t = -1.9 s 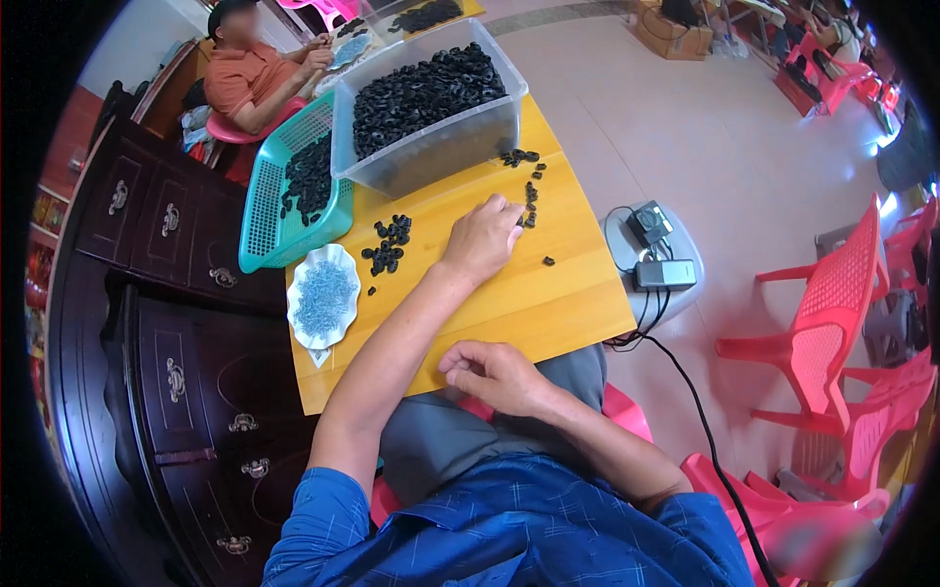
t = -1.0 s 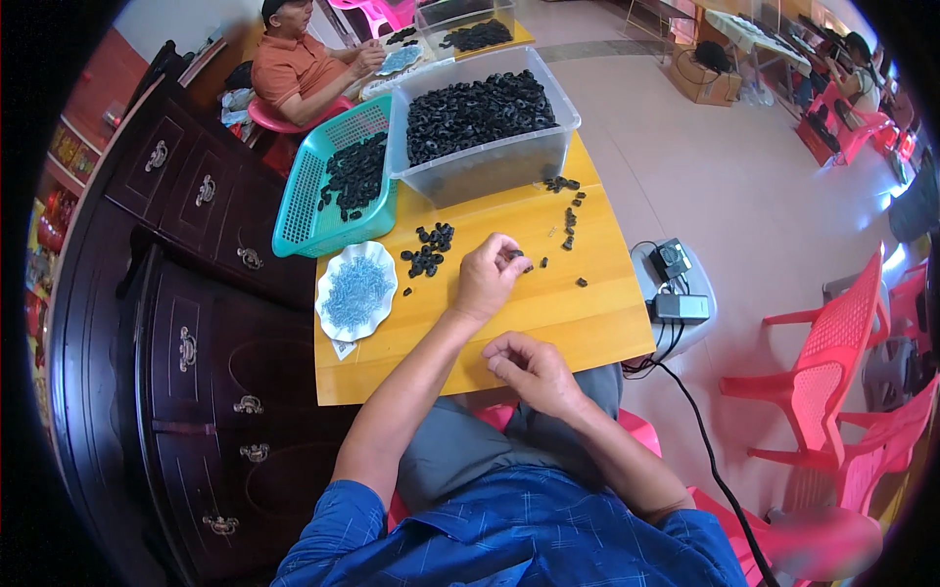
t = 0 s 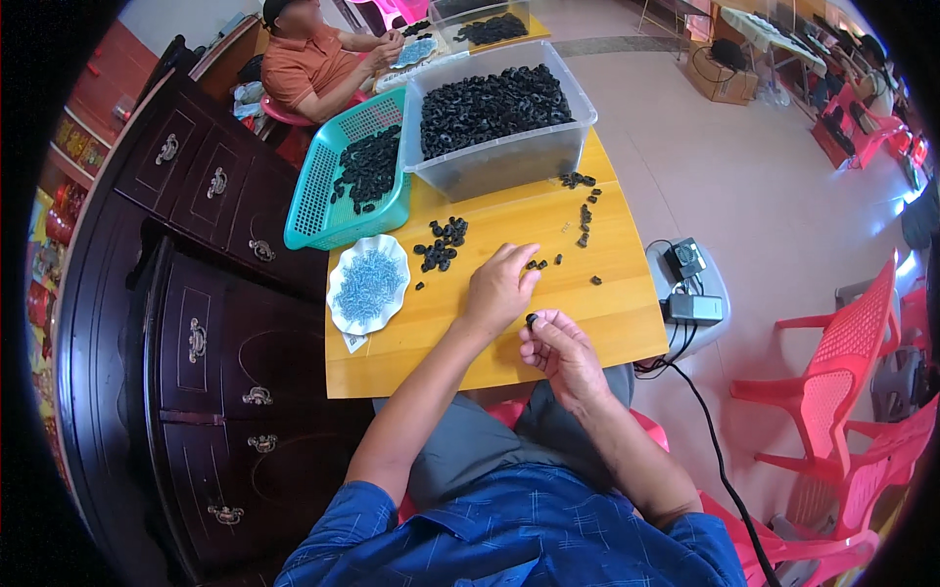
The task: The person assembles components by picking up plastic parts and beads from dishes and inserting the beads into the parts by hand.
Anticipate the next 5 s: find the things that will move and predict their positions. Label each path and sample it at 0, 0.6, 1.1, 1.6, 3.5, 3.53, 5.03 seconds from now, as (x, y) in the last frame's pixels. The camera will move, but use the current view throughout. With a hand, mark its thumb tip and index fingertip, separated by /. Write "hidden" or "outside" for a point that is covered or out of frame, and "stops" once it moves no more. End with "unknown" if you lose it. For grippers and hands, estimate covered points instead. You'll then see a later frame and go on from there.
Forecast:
black oval plastic part: (532, 320) (528, 320) (529, 317) (529, 319) (515, 333) stops
left hand: (534, 272)/(535, 252) (530, 258)/(527, 246) (560, 227)/(555, 225) (505, 309)/(508, 304) (490, 316)/(489, 316) (488, 319)/(488, 319) (515, 326)/(520, 301)
right hand: (542, 320)/(537, 318) (537, 321)/(532, 319) (535, 320)/(528, 315) (536, 321)/(530, 312) (524, 334)/(515, 330) stops

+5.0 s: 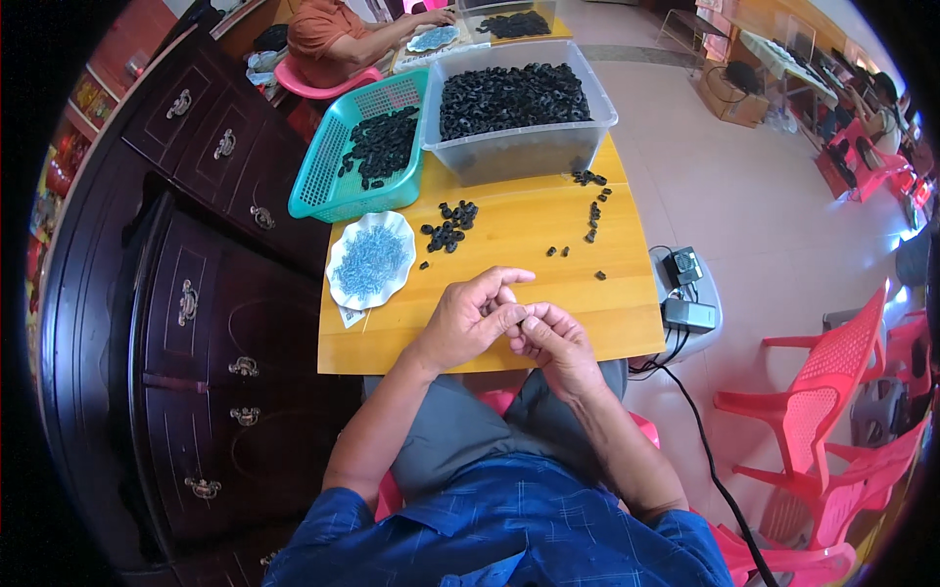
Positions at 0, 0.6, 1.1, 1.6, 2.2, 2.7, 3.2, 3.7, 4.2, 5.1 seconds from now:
black oval plastic part: (521, 323) (532, 308) (538, 307) (536, 314) (471, 244) (457, 241) hidden hidden hidden hidden
left hand: (523, 310)/(529, 286) (526, 320)/(534, 289) (536, 317)/(538, 294) (535, 323)/(538, 300) (474, 260)/(472, 230) (462, 255)/(458, 225) (376, 175)/(358, 137) (461, 262)/(453, 242) (475, 274)/(472, 268) (539, 235)/(540, 221)
right hand: (530, 318)/(520, 313) (545, 312)/(538, 311) (551, 310)/(546, 309) (549, 311)/(544, 310) (529, 319)/(518, 318) (529, 320)/(521, 318) (527, 323)/(519, 322) (524, 325)/(516, 323) (519, 360)/(516, 347) (553, 357)/(551, 363)

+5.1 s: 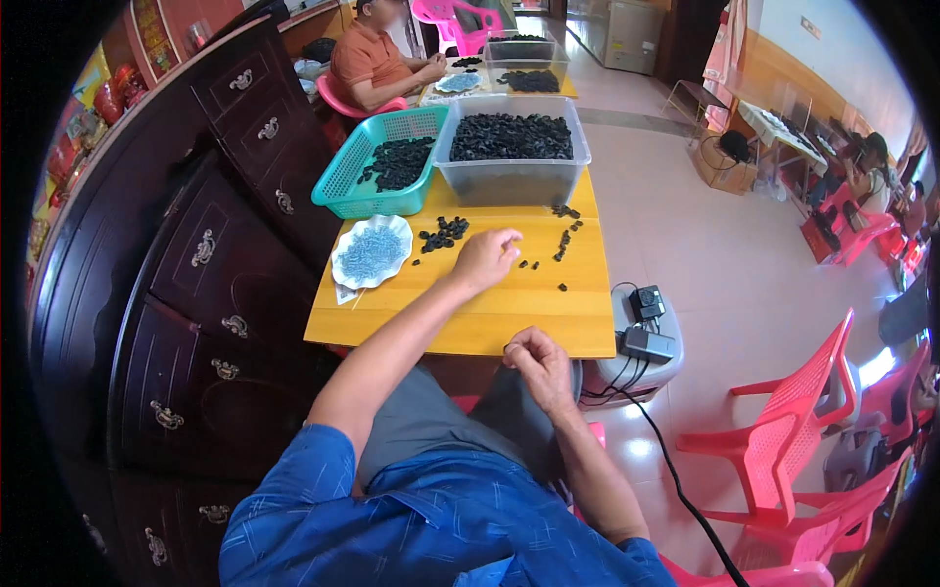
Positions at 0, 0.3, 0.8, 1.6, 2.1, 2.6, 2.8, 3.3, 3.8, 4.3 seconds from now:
left hand: (516, 250)/(518, 240) (537, 222)/(542, 208) (537, 213)/(536, 214) (492, 358)/(496, 353) (495, 358)/(498, 357) (492, 358)/(496, 353) (497, 360)/(501, 357) (504, 364)/(503, 358) (509, 290)/(506, 278) (522, 263)/(520, 263)
right hand: (513, 348)/(511, 353) (518, 352)/(513, 355) (518, 348)/(512, 349) (520, 360)/(513, 352) (505, 366)/(503, 358) (519, 354)/(514, 347) (520, 355)/(515, 349) (515, 361)/(509, 353) (529, 354)/(520, 350) unknown

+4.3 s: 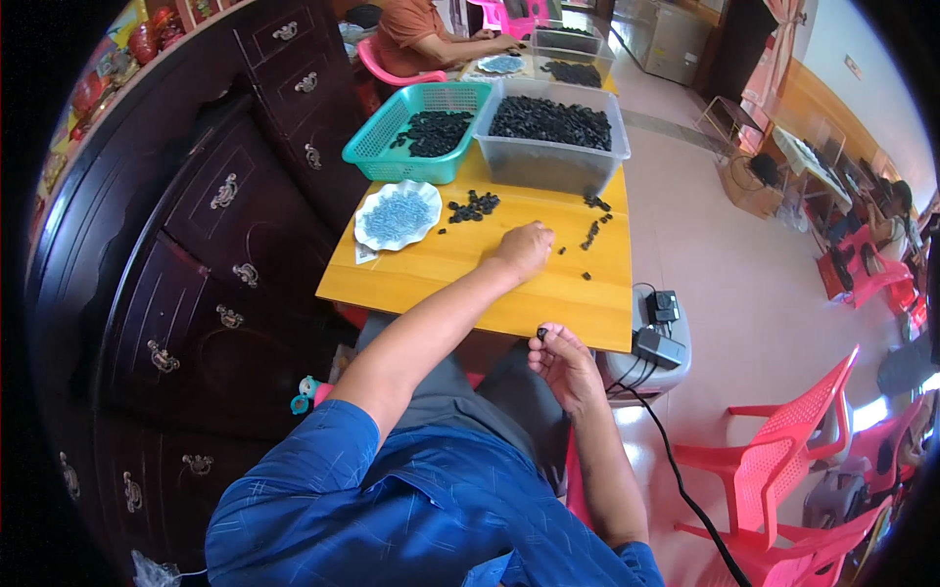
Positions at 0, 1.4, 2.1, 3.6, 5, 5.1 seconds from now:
left hand: (548, 248)/(545, 247) (519, 328)/(522, 326) (524, 335)/(523, 334) (539, 344)/(546, 326) (389, 231)/(375, 204) (387, 230)/(376, 205)

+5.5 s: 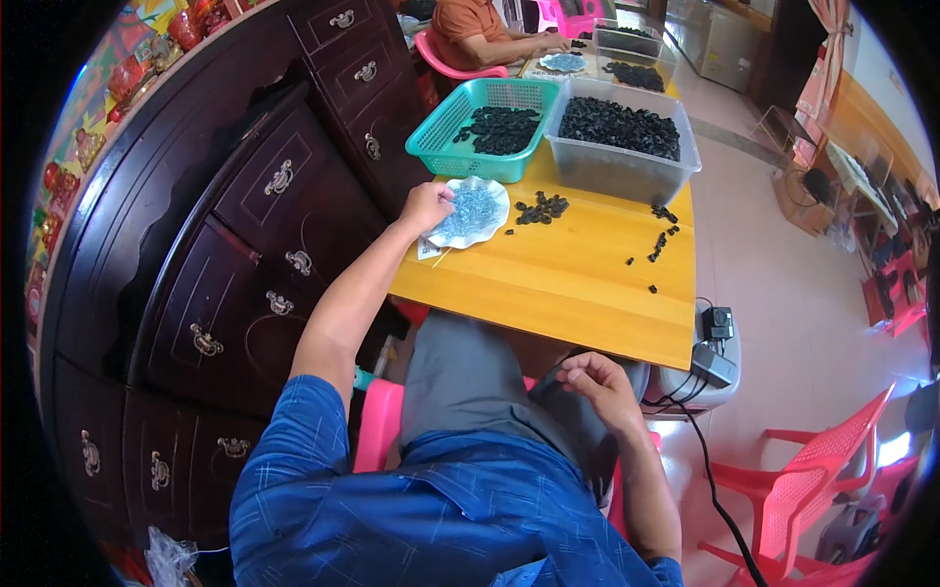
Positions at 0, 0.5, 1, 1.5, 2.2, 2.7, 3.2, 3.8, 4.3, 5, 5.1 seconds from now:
left hand: (450, 209)/(448, 199) (429, 220)/(429, 233) (416, 226)/(419, 233) (422, 227)/(424, 235) (481, 234)/(489, 207) (473, 229)/(487, 215) (475, 225)/(484, 219) (477, 223)/(483, 219) (476, 223)/(484, 220) (533, 237)/(544, 229) (567, 275)/(583, 264)
right hand: (572, 373)/(565, 366) (579, 377)/(573, 372) (587, 373)/(581, 370) (586, 374)/(580, 371) (522, 367)/(519, 364) (520, 345)/(520, 341) (562, 230)/(561, 207) (562, 232)/(561, 208) (561, 256)/(568, 230) (550, 311)/(561, 280) (544, 314)/(557, 287)

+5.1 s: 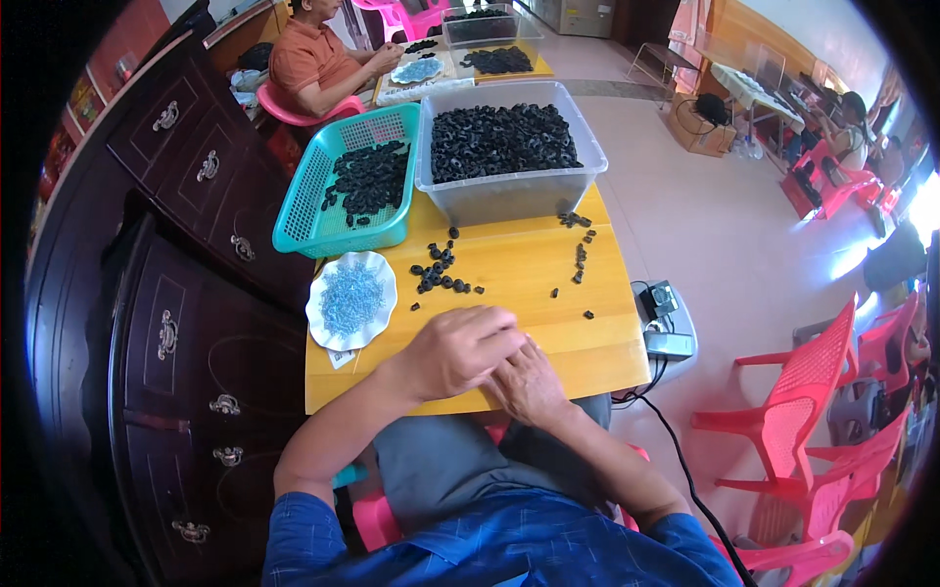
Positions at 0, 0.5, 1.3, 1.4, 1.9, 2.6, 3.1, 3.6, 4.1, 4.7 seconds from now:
black oval plastic part: hidden hidden hidden hidden (456, 287) (456, 287) (456, 287) (481, 315) (513, 352) (521, 364)
left hand: (496, 354)/(511, 341) (487, 272)/(498, 249) (484, 303)/(482, 288) (492, 301)/(489, 286) (469, 315)/(465, 313) (445, 332)/(443, 331) (444, 332)/(442, 331) (442, 330)/(442, 330) (474, 349)/(477, 341) (509, 362)/(513, 336)
right hand: (485, 381)/(486, 348) (487, 379)/(487, 349) (491, 377)/(487, 348) (492, 378)/(489, 350) (512, 358)/(507, 338) (467, 294)/(462, 276) (478, 282)/(473, 272) (453, 295)/(453, 290) (518, 356)/(508, 349) (528, 369)/(518, 361)

